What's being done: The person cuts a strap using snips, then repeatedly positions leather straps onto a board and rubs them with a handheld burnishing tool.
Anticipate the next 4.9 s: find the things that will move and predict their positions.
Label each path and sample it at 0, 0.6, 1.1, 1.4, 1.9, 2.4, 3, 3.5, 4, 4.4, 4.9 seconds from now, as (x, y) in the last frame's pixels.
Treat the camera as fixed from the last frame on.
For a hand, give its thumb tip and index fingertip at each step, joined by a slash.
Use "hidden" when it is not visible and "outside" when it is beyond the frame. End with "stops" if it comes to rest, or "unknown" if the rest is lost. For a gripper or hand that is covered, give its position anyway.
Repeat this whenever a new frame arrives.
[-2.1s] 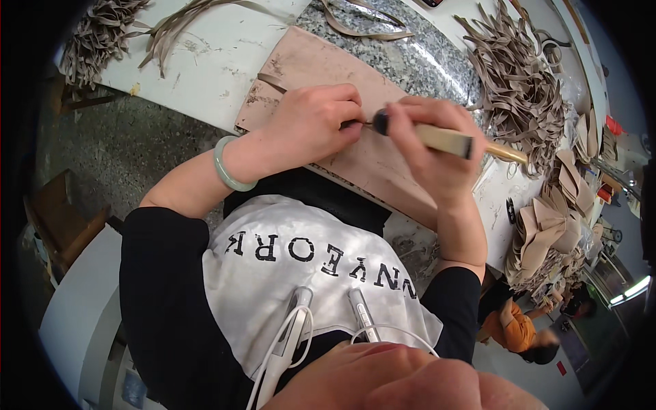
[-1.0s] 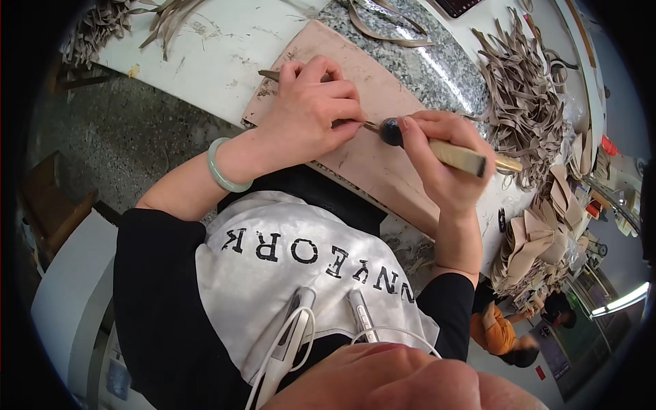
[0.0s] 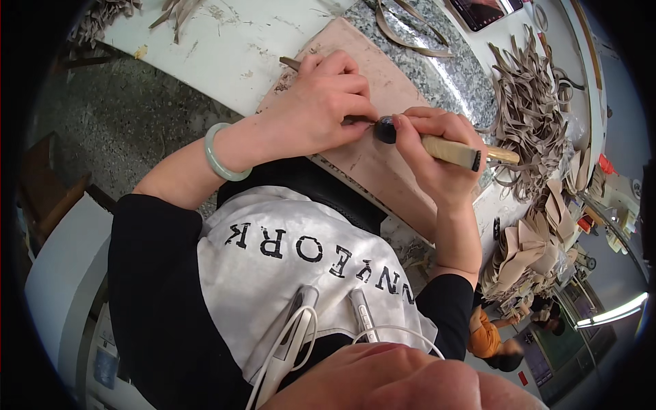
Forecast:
hammer with taped head and wooden handle: (451, 152) (451, 156) (451, 142) (454, 150) (449, 148) (447, 144) (460, 152) (467, 210) (459, 214) stops
thin taupe leather strap: (370, 123) (371, 122) (370, 120) (371, 120) (369, 118) (365, 115) (368, 90) outside hidden hidden hidden
left hand: (357, 125)/(364, 119) (358, 119)/(362, 114) (358, 117)/(360, 110) (357, 115)/(359, 109) (354, 114)/(355, 108) (347, 113)/(351, 106) (324, 81)/(333, 74) outside (521, 104)/(520, 99) (546, 118)/(543, 111) (404, 109)/(416, 98)
right hand: (396, 121)/(408, 128) (394, 128)/(409, 134) (394, 115)/(407, 120) (391, 118)/(403, 122) (387, 114)/(402, 119) (389, 111)/(403, 119) (410, 123)/(423, 126) (455, 182)/(457, 187) (442, 178)/(447, 186) (438, 180)/(443, 189) (442, 182)/(448, 187)

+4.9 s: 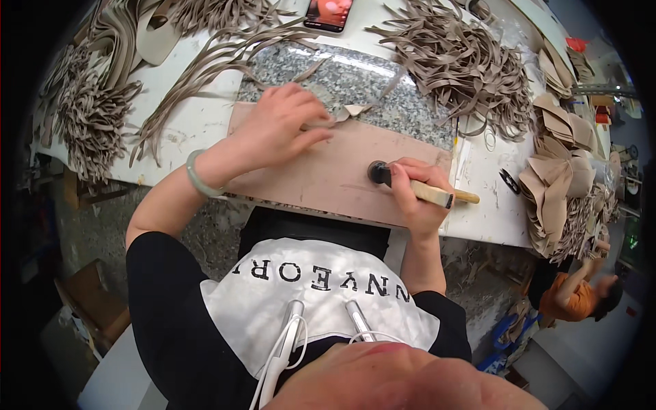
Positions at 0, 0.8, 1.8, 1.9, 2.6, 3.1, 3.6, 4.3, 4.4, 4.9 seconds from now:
hammer with taped head and wooden handle: (428, 193) (467, 186) (444, 158) (430, 159) (417, 163) (407, 166) (396, 166) (394, 162) (400, 164) (391, 158)
thin taupe leather strap: (346, 113) (348, 74) (360, 167) (341, 162) (349, 167) (345, 165) (345, 164) (338, 162) (341, 166) (336, 161)
left hand: (320, 133)/(323, 119) (356, 67)/(348, 56) (348, 175)/(354, 166) (345, 175)/(351, 166) (342, 169)/(345, 163) (337, 165)/(338, 159) (335, 170)/(337, 162) (328, 163)/(329, 156) (327, 164)/(328, 158) (324, 162)/(323, 155)
right hand: (390, 170)/(397, 170) (430, 162)/(437, 164) (374, 135)/(386, 134) (359, 138)/(373, 139) (363, 148)/(373, 154) (357, 151)/(366, 157) (349, 155)/(362, 160) (345, 148)/(358, 155) (353, 146)/(363, 153) (343, 150)/(354, 155)

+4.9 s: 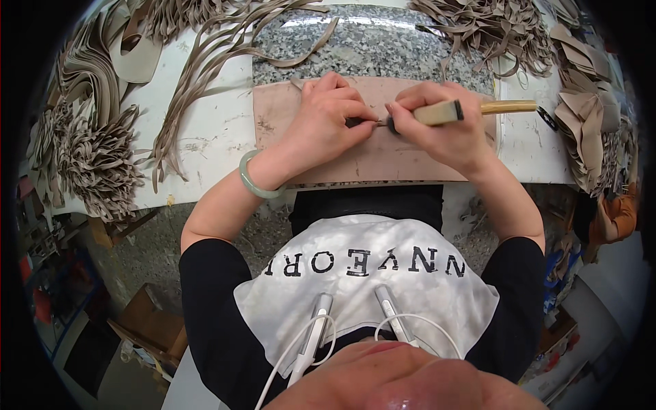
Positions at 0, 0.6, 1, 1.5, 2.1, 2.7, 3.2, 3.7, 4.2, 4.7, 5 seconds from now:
hammer with taped head and wooden handle: (447, 112) (442, 107) (435, 113) (445, 122) (430, 102) (433, 100) (428, 100) (416, 100) (414, 116) (423, 126) (410, 112)
thin taupe leather strap: (380, 123) (377, 124) (373, 117) (375, 121) (371, 118) (369, 128) (366, 126) (360, 126) (357, 131) stops
left hand: (367, 127)/(365, 120) (364, 127)/(364, 121) (362, 126)/(362, 122) (362, 124)/(361, 118) (362, 123)/(360, 115) (352, 133)/(355, 129) (354, 133)/(355, 127) (350, 134)/(352, 128) (344, 139)/(348, 129) (345, 139)/(352, 127) (347, 142)/(346, 134)
right hand: (392, 111)/(406, 115) (387, 105)/(401, 108) (384, 107)/(398, 109) (381, 122)/(394, 122) (374, 110)/(388, 111) (376, 106)/(388, 107) (372, 107)/(384, 108) (361, 113)/(375, 112) (363, 113)/(375, 111) (370, 116)/(381, 118) (357, 117)/(370, 118)

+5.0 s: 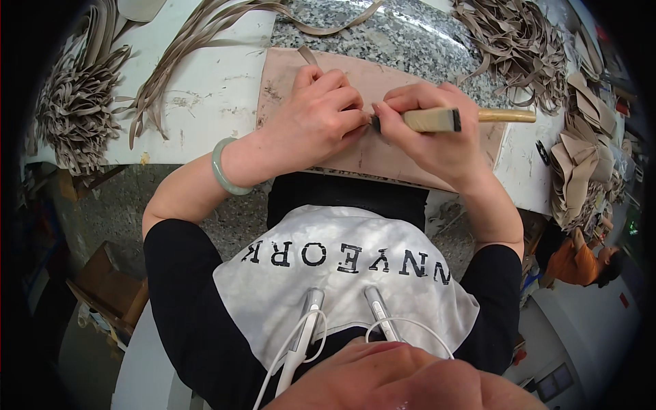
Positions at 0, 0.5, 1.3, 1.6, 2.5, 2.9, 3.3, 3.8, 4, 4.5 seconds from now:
hammer with taped head and wooden handle: (438, 120) (432, 122) (462, 143) (462, 134) (469, 141) (457, 116) (454, 117) (468, 124) (458, 115) (449, 108)
thin taupe leather strap: (368, 121) (370, 119) (383, 122) (385, 120) (386, 121) (383, 114) (379, 116) (382, 116) (378, 114) (366, 108)
left hand: (356, 130)/(358, 121) (359, 130)/(359, 121) (371, 119)/(371, 116) (375, 120)/(374, 118) (374, 114)/(370, 111) (375, 111)/(371, 110) (370, 114)/(370, 110) (366, 111)/(364, 107) (365, 111)/(363, 106) (355, 109)/(354, 101)
right hand: (380, 109)/(396, 114) (380, 108)/(388, 110) (403, 129)/(416, 130) (405, 123)/(415, 124) (404, 133)/(416, 132) (399, 114)/(412, 114) (392, 111)/(400, 109) (400, 114)/(411, 113) (396, 107)/(410, 111) (387, 108)/(399, 105)

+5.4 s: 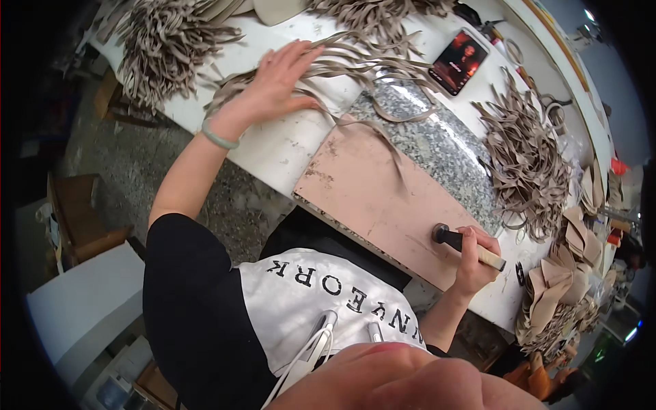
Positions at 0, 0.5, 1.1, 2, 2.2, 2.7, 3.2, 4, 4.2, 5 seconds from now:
hammer with taped head and wooden handle: (476, 251) (474, 254) (472, 253) (472, 253) (472, 254) (473, 260) (468, 260) (471, 261) (495, 259) (465, 209)
thin taupe leather strap: (336, 120) (351, 83) (358, 83) hidden hidden hidden hidden hidden hidden hidden
thin taupe leather strap: hidden hidden hidden hidden hidden hidden hidden (476, 198) (435, 203) (406, 200)
small bunch of long taupe leather straps: (328, 64) (328, 57) (331, 58) (383, 7) (363, 43) (356, 49) (268, 87) stops
left hand: (313, 98)/(320, 50) (310, 74)/(298, 15) (264, 87)/(251, 84) (344, 14)/(330, 8) (299, 60)/(293, 52) (290, 77)/(297, 32) (523, 174)/(524, 162) (468, 189)/(469, 190) (426, 186)/(439, 180) (395, 198)/(396, 192)
right hand: (468, 231)/(469, 235) (461, 232)/(463, 236) (451, 227)/(456, 231) (449, 227)/(456, 230) (449, 228)/(455, 231) (453, 232)/(458, 236) (444, 230)/(450, 238) (449, 236)/(454, 241) (471, 230)/(475, 234) (427, 185)/(436, 196)

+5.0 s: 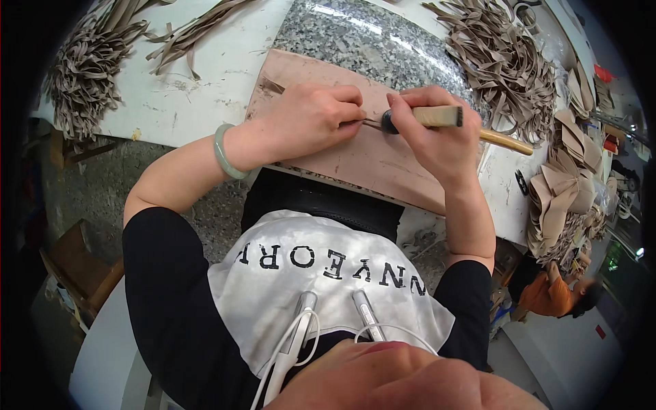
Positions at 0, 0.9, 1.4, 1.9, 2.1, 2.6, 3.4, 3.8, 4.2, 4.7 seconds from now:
hammer with taped head and wooden handle: (444, 118) (440, 124) (426, 117) (419, 108) (431, 113) (428, 114) (424, 106) (410, 100) (425, 115) (419, 103)
thin taupe leather strap: (371, 122) (365, 121) (355, 116) (348, 112) (352, 112) (352, 114) (349, 112) (344, 109) stops
left hand: (357, 123)/(358, 116) (353, 119)/(351, 113) (342, 115)/(344, 108) (338, 112)/(342, 107) (340, 111)/(340, 106) (339, 110)/(339, 107) (337, 110)/(335, 105) (332, 107)/(328, 103) (332, 106)/(327, 104) (326, 105)/(324, 101)
right hand: (390, 98)/(405, 109) (380, 101)/(393, 108) (372, 105)/(384, 110) (362, 100)/(375, 103) (368, 99)/(382, 102) (369, 100)/(381, 101) (355, 97)/(370, 99) (356, 94)/(366, 94) (351, 97)/(362, 99) (347, 91)/(359, 93)

